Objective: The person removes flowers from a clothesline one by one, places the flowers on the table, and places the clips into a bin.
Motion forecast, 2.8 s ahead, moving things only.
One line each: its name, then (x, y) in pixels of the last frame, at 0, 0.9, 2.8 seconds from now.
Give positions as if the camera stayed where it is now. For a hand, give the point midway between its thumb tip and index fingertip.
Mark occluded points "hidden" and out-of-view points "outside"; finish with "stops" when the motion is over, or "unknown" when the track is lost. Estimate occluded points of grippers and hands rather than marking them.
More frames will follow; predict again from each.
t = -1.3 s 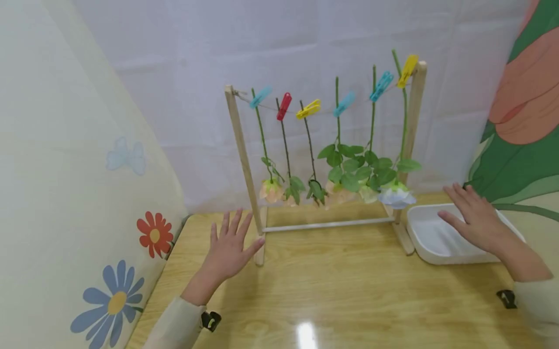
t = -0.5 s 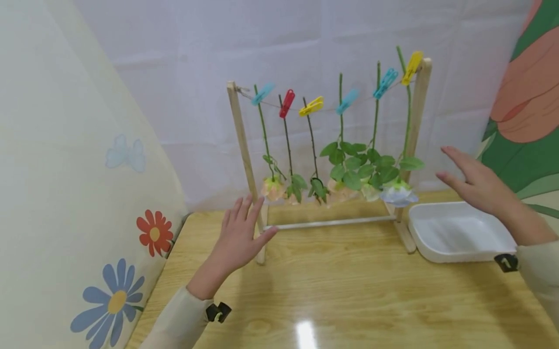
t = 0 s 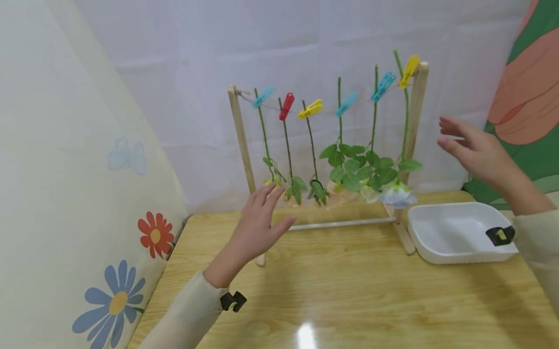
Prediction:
left hand: (272, 201) (309, 169) (380, 132)
right hand: (418, 129) (414, 76) (390, 63)

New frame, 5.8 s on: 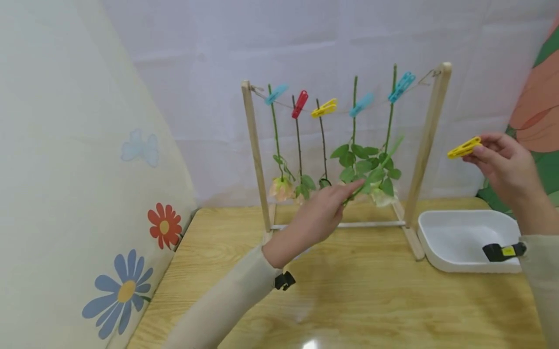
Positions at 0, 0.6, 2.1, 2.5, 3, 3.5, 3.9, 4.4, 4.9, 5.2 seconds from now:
pale blue rose: (356, 192) (349, 220) (308, 242) (310, 243) (310, 244) (311, 245) (311, 245) (313, 245) (331, 255) (331, 255)
yellow clothespin: (465, 148) (459, 180) (454, 214) (449, 216) (446, 216) (444, 217) (442, 218) (431, 229) stops
left hand: (334, 192) (324, 217) (327, 234) (327, 236) (331, 239) (331, 241) (331, 242) (328, 243) (329, 242) (332, 235)
right hand: (451, 144) (445, 175) (444, 210) (437, 211) (433, 212) (430, 213) (425, 214) (429, 212) (429, 207) (432, 200)

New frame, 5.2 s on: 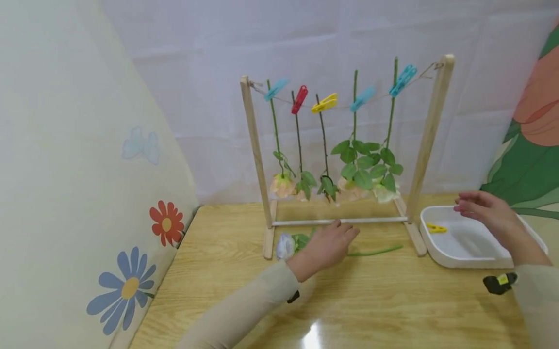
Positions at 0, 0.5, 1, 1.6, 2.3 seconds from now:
left hand: (333, 235) (338, 220) (345, 198) (351, 169) unknown
right hand: (436, 198) (435, 180) (433, 156) (427, 118) unknown

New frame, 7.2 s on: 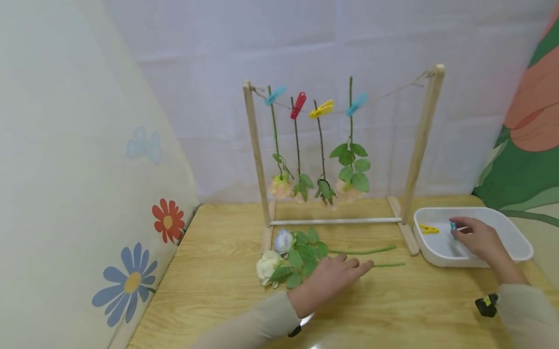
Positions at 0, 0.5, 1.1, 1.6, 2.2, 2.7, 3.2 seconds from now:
teal clothespin: (453, 227) (448, 233) (441, 233) stops
left hand: (339, 265) (340, 271) (331, 265) (324, 227) (325, 182) (324, 158) unknown
right hand: (430, 224) (429, 228) (426, 223) (413, 198) (399, 157) (389, 133) unknown

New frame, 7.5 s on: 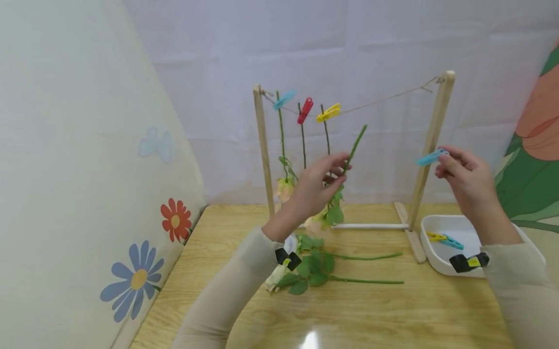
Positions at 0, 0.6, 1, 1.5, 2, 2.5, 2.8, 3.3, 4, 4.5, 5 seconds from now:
peach rose with broad leaves: (337, 184) (334, 196) (329, 208) (323, 225) (320, 236) (322, 247) (324, 252) (324, 256) (325, 258) (326, 258) (316, 260)
light blue clothespin: (431, 157) (446, 178) (452, 185) (457, 198) (459, 209) (464, 219) (471, 225) (473, 229) (475, 236) (475, 237) (470, 247)
left hand: (330, 167) (332, 183) (334, 197) (341, 216) (346, 230) (346, 242) (348, 248) (348, 257) (348, 263) (348, 263) (340, 258)
right hand: (417, 152) (433, 172) (439, 181) (444, 193) (445, 204) (446, 211) (447, 214) (448, 222) (451, 235) (452, 237) (446, 230)

